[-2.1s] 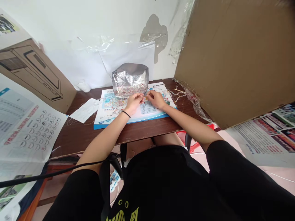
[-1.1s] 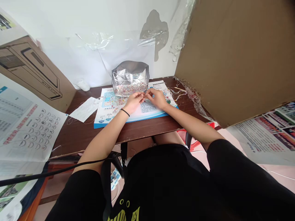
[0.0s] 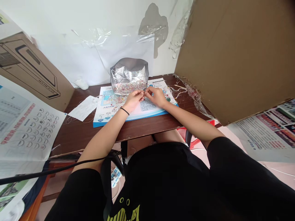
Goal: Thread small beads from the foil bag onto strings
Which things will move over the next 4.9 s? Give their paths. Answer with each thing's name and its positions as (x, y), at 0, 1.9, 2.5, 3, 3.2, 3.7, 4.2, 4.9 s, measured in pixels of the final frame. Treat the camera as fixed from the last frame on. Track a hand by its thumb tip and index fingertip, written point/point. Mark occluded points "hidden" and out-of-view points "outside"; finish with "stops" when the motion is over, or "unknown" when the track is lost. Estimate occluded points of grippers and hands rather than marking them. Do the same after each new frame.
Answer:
right hand: (146, 93)/(145, 95) (157, 88)/(154, 89) (157, 88)/(153, 85) (141, 94)/(142, 94) (145, 93)/(145, 96) (146, 94)/(145, 97) (146, 95)/(144, 97) (147, 92)/(144, 93)

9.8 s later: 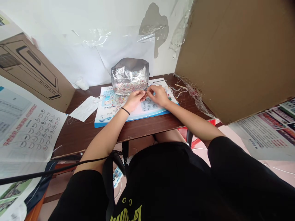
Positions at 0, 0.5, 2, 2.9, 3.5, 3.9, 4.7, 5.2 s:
thin beading string with small beads: (145, 93) (145, 93) (144, 94) (136, 89) (144, 90) (144, 94) (143, 96) (143, 97)
left hand: (146, 91)/(146, 93) (146, 92)/(145, 93) (143, 92)/(143, 85) (115, 82)/(114, 81) (133, 88)/(133, 86) (144, 93)/(143, 89) (137, 95)/(140, 97) (133, 94)/(134, 94)
right hand: (147, 92)/(148, 95) (148, 92)/(147, 95) (146, 94)/(145, 95) (158, 88)/(155, 89) (158, 88)/(154, 89) (144, 96)/(142, 95) (147, 95)/(146, 96) (146, 96)/(146, 98)

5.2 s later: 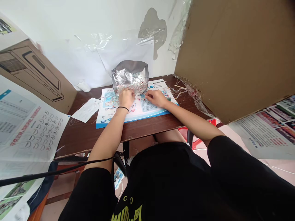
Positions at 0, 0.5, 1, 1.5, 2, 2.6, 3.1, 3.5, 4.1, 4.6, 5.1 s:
thin beading string with small beads: (143, 98) (143, 99) (144, 97) (144, 96) (144, 95) (145, 95) (144, 96) (145, 96) (144, 96) (144, 96) (140, 93)
left hand: (134, 96)/(134, 95) (131, 92)/(133, 92) (135, 90)/(136, 90) (127, 90)/(126, 88) (141, 95)/(142, 94) (144, 97)/(145, 94) (144, 96)/(144, 95) (145, 95)/(144, 95) (145, 95)/(144, 96) (144, 95)/(143, 97) (121, 85)/(123, 87)
right hand: (146, 97)/(146, 99) (146, 98)/(145, 100) (148, 93)/(147, 95) (148, 94)/(146, 96) (148, 93)/(146, 94) (148, 93)/(146, 95) (147, 95)/(146, 96) (147, 95)/(146, 97) (146, 96)/(145, 97) (146, 96)/(144, 97) (154, 90)/(153, 91)

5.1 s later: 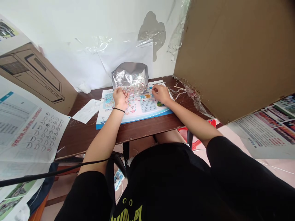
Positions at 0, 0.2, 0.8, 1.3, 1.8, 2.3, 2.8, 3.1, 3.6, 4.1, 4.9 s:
thin beading string with small beads: (140, 93) (141, 92) (146, 93) (144, 95) (142, 97) (142, 100) (142, 101) (142, 101) (142, 100) (145, 95) (145, 96)
left hand: (121, 86)/(122, 88) (126, 89)/(128, 91) (135, 93)/(136, 96) (143, 94)/(142, 97) (134, 94)/(135, 97) (133, 97)/(136, 98) (133, 100)/(134, 100) (135, 98)/(137, 98) (134, 92)/(135, 92) (145, 96)/(143, 95) (143, 95)/(143, 92)
right hand: (154, 91)/(152, 92) (156, 90)/(154, 90) (161, 87)/(158, 89) (148, 92)/(146, 93) (147, 94)/(146, 97) (146, 99)/(145, 101) (146, 100)/(145, 102) (146, 100)/(145, 102) (146, 98)/(145, 100) (147, 92)/(145, 94) (148, 93)/(148, 96)

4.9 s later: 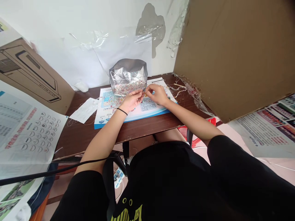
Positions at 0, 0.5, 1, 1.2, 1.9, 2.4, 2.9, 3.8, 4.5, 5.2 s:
left hand: (142, 94)/(142, 91) (142, 94)/(142, 91) (143, 94)/(142, 92) (143, 94)/(142, 92) (144, 93)/(143, 92) (145, 92)/(143, 93) (133, 85)/(134, 90) (131, 86)/(132, 90) (132, 92)/(130, 95) (133, 97)/(133, 97)
right hand: (147, 92)/(147, 94) (147, 92)/(147, 95) (146, 93)/(146, 95) (146, 93)/(146, 95) (146, 93)/(146, 95) (145, 93)/(143, 95) (149, 91)/(147, 92) (156, 88)/(153, 89) (146, 93)/(144, 96) (147, 96)/(144, 98)

